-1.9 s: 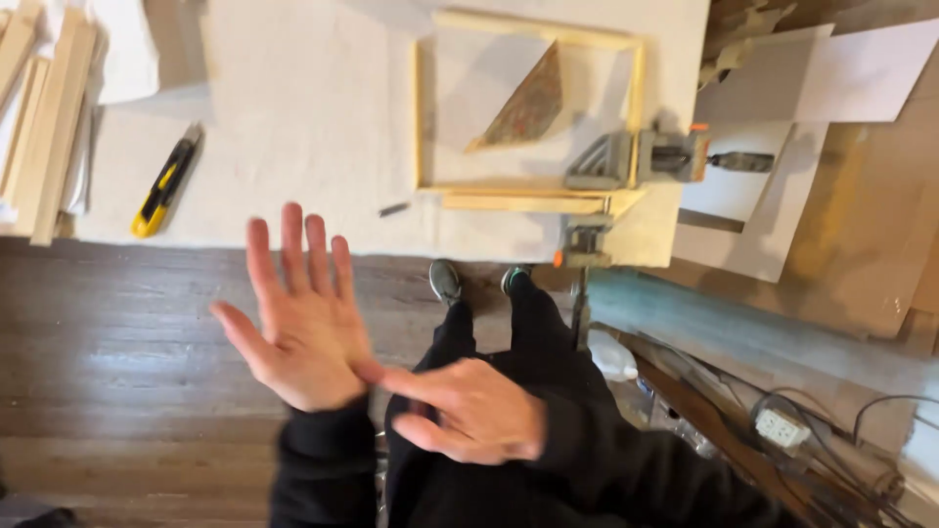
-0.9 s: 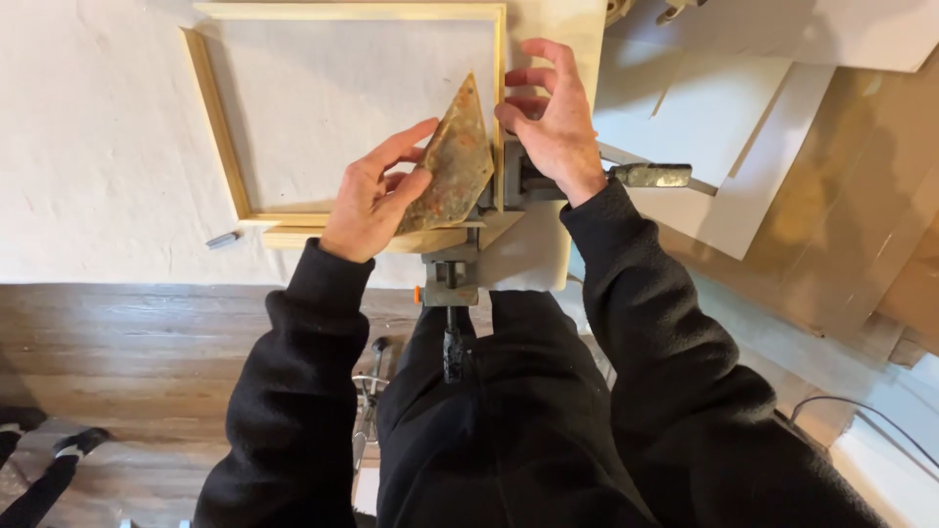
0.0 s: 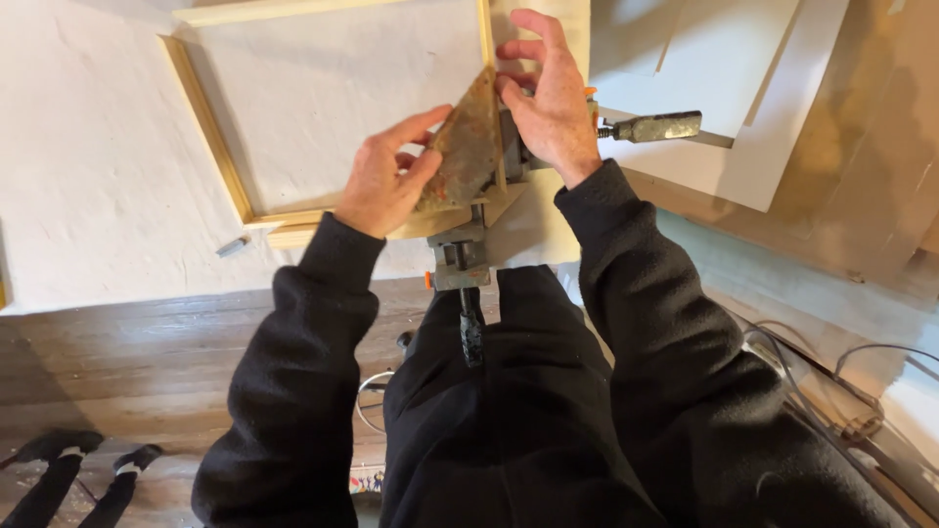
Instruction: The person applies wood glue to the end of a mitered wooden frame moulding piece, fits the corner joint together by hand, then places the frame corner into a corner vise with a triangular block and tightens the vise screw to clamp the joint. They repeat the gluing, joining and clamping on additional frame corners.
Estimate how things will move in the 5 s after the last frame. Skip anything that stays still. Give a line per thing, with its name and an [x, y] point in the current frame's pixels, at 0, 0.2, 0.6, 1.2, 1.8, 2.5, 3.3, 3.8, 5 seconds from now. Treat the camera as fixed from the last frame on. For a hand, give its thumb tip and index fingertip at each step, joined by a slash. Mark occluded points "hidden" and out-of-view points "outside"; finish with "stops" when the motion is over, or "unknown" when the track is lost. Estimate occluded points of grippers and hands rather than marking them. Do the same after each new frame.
paint-stained triangular block: [467, 150] [463, 143] [462, 149] [458, 170] [460, 167] [498, 134] [498, 139] [497, 142] [458, 156]
black vise screw handle: [471, 337] [471, 337] [471, 337] [471, 337] [471, 337] [491, 324] [492, 326] [493, 333] [416, 333]
short wooden spacer strip: [411, 227] [411, 227] [404, 215] [418, 217] [441, 211] [438, 210] [435, 210] [435, 214] [416, 219]
L-shaped wooden frame half: [286, 219] [286, 219] [284, 202] [293, 209] [305, 212] [269, 221] stops
left hand: [435, 155]/[446, 112] [432, 150]/[441, 103] [391, 248]/[388, 186] [379, 232]/[397, 193] [418, 241]/[445, 212] [466, 232]/[482, 216] [471, 229]/[479, 214] [471, 232]/[476, 219] [464, 228]/[463, 216]
right hand: [507, 87]/[515, 19] [505, 85]/[512, 19] [485, 172]/[467, 98] [485, 187]/[453, 125] [475, 160]/[452, 123] [482, 334]/[501, 306] [490, 341]/[494, 324] [495, 336]/[483, 327] [510, 314]/[493, 314]

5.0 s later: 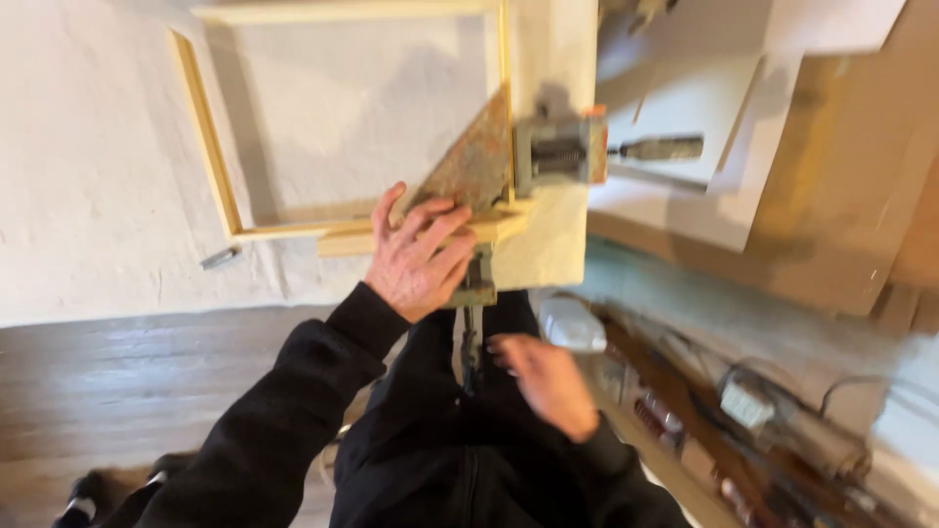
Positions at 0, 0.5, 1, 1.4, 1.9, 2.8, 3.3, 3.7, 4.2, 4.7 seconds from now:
paint-stained triangular block: [472, 164] [456, 168] [457, 170] [452, 163] [445, 166] [450, 170] [441, 170] [439, 174] [439, 179] [429, 175]
black vise screw handle: [662, 148] hidden hidden hidden hidden [629, 189] [617, 187] [621, 196] [619, 205] [603, 193]
short wooden spacer strip: [423, 235] [342, 261] [344, 254] [341, 249] [343, 253] [336, 249] [322, 246] [327, 250] [324, 248] [316, 250]
L-shaped wooden frame half: [503, 37] [486, 55] [490, 68] [484, 62] [473, 58] [479, 64] stops
left hand: [471, 247]/[471, 234] [463, 282]/[476, 228] [461, 274]/[478, 223] [460, 267]/[478, 230] [455, 267]/[476, 228] [459, 268]/[476, 234] [449, 270]/[464, 238] [449, 265]/[463, 236] [445, 267]/[460, 238] [439, 263]/[455, 233]
right hand: [515, 340]/[497, 340] [500, 30]/outside [496, 31]/[497, 23] [485, 30]/[493, 28] [472, 26]/[495, 38] [626, 210]/[616, 187] [614, 209]/[614, 182] [620, 177]/[616, 216] [625, 191]/[611, 204] [592, 196]/[608, 189]

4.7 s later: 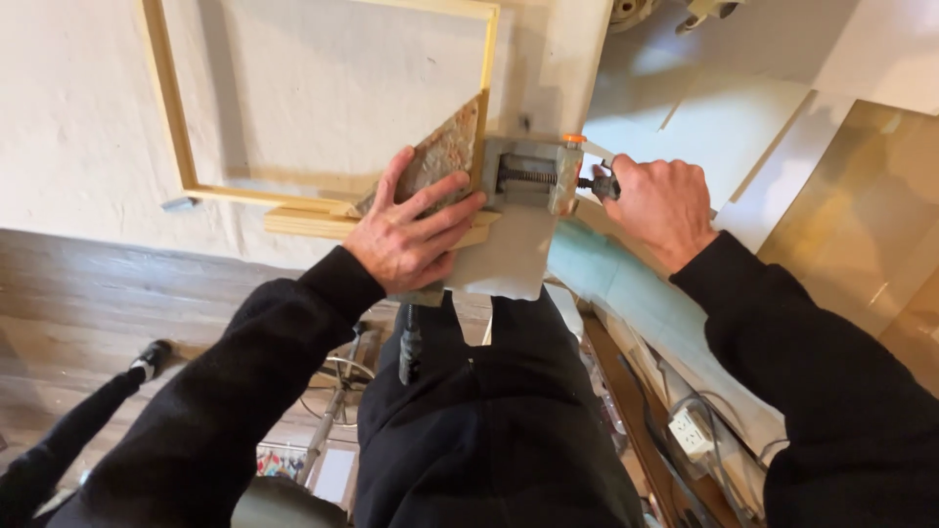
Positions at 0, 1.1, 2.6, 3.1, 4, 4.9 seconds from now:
paint-stained triangular block: [448, 154] [528, 115] [538, 137] stops
black vise screw handle: [409, 353] [487, 331] hidden hidden hidden hidden
black vise screw handle: [624, 188] [672, 132] hidden hidden hidden hidden
short wooden spacer strip: [323, 223] [515, 205] [438, 203] [433, 203] [423, 203] [423, 199]
L-shaped wooden frame half: [244, 197] [244, 197] [317, 116] [321, 116] [306, 111] [306, 108]
left hand: [449, 246]/[469, 217] [505, 222]/[524, 182] [360, 184]/[374, 172] [359, 183]/[374, 173] [345, 177]/[365, 168] [343, 176]/[362, 163]
right hand: [612, 190]/[630, 184] [463, 318]/[479, 316] [470, 231]/[523, 202] [463, 233]/[517, 205] [462, 232]/[515, 204] [524, 185]/[535, 194]

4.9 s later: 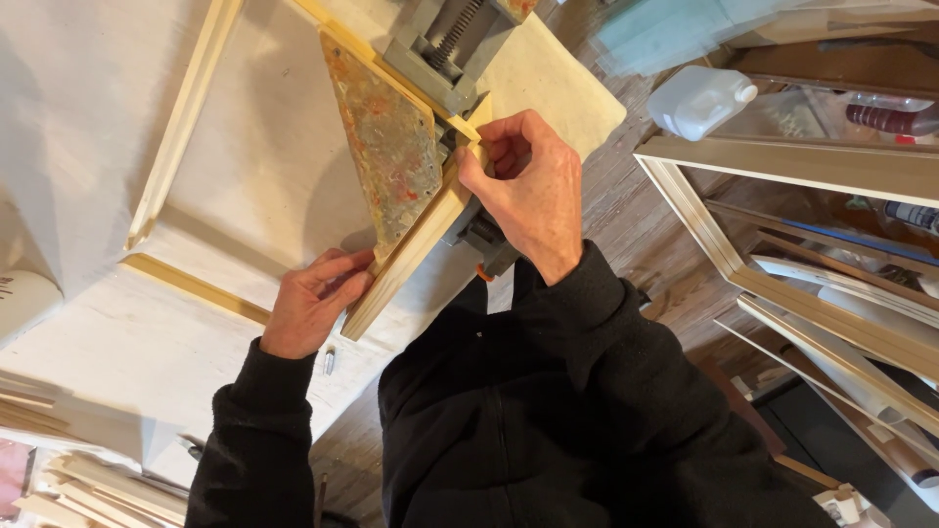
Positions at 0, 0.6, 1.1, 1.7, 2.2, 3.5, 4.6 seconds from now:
short wooden spacer strip: [418, 245] [412, 249] [413, 240] [403, 227] [403, 245] stops
right hand: [464, 152]/[487, 141] [466, 148]/[484, 139] [504, 114]/[481, 131] [570, 188]/[586, 183] [462, 234]/[414, 212] [450, 216]/[467, 170] [432, 212]/[477, 153]

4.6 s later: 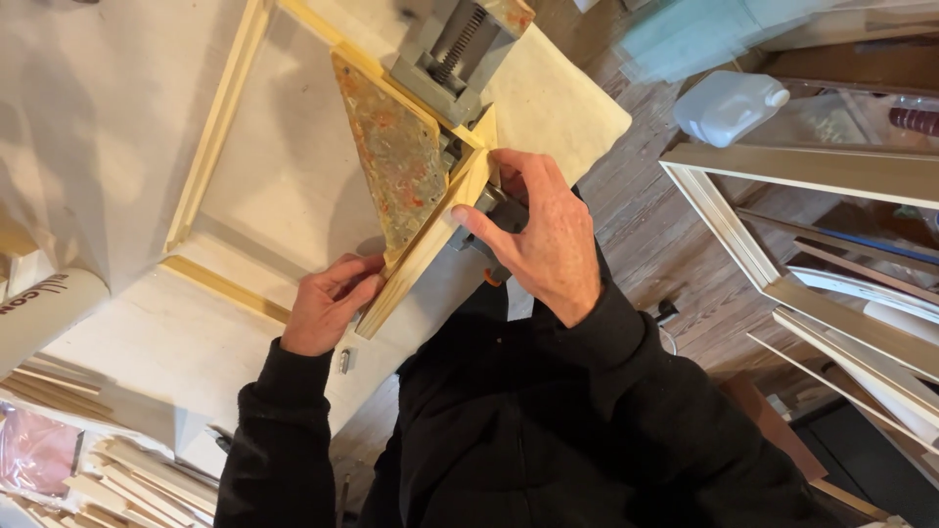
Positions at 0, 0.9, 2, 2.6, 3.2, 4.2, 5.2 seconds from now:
right hand: [454, 216]/[500, 158] [551, 281]/[580, 228] [587, 284]/[577, 291] [489, 128]/[515, 103] [478, 161]/[506, 119] [592, 190]/[590, 174] [575, 294]/[596, 259]

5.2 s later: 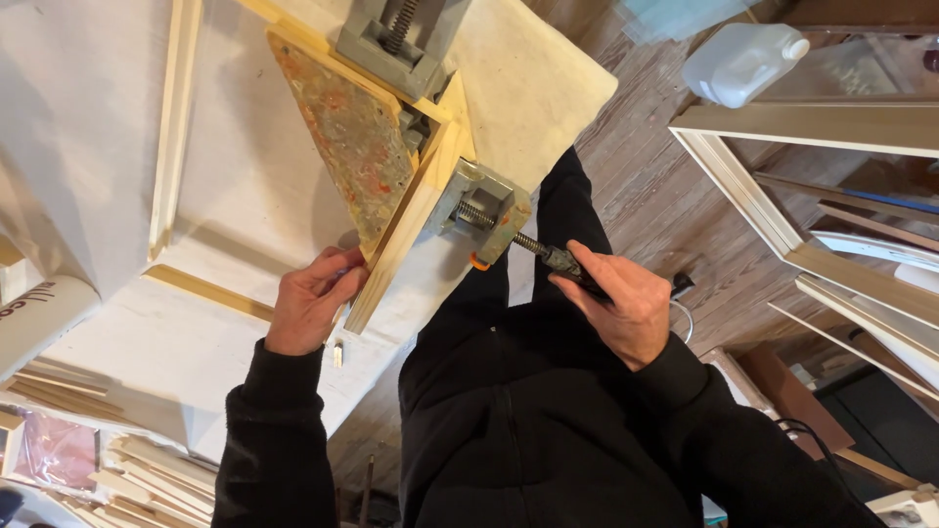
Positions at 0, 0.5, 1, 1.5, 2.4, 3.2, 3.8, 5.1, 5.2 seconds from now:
short wooden spacer strip: [409, 223] [406, 230] [406, 231] [401, 234] [404, 230] [407, 227] [474, 230] stops
L-shaped wooden frame half: [260, 309] [257, 311] [262, 313] [261, 317] [260, 314] [258, 318] [312, 353] stops
left hand: [358, 275]/[367, 250] [357, 275]/[365, 249] [357, 276]/[367, 252] [357, 277]/[365, 252] [355, 275]/[363, 251] [353, 279]/[363, 257] [346, 356]/[329, 339] [479, 343]/[431, 345] [462, 308]/[402, 305]
right hand: [556, 280]/[574, 243] [434, 138]/[466, 115] [436, 131]/[462, 121] [439, 124]/[460, 121] [570, 288]/[581, 248] [583, 259]/[576, 293] [478, 168]/[526, 168] [468, 202]/[481, 172] [452, 242]/[470, 226]

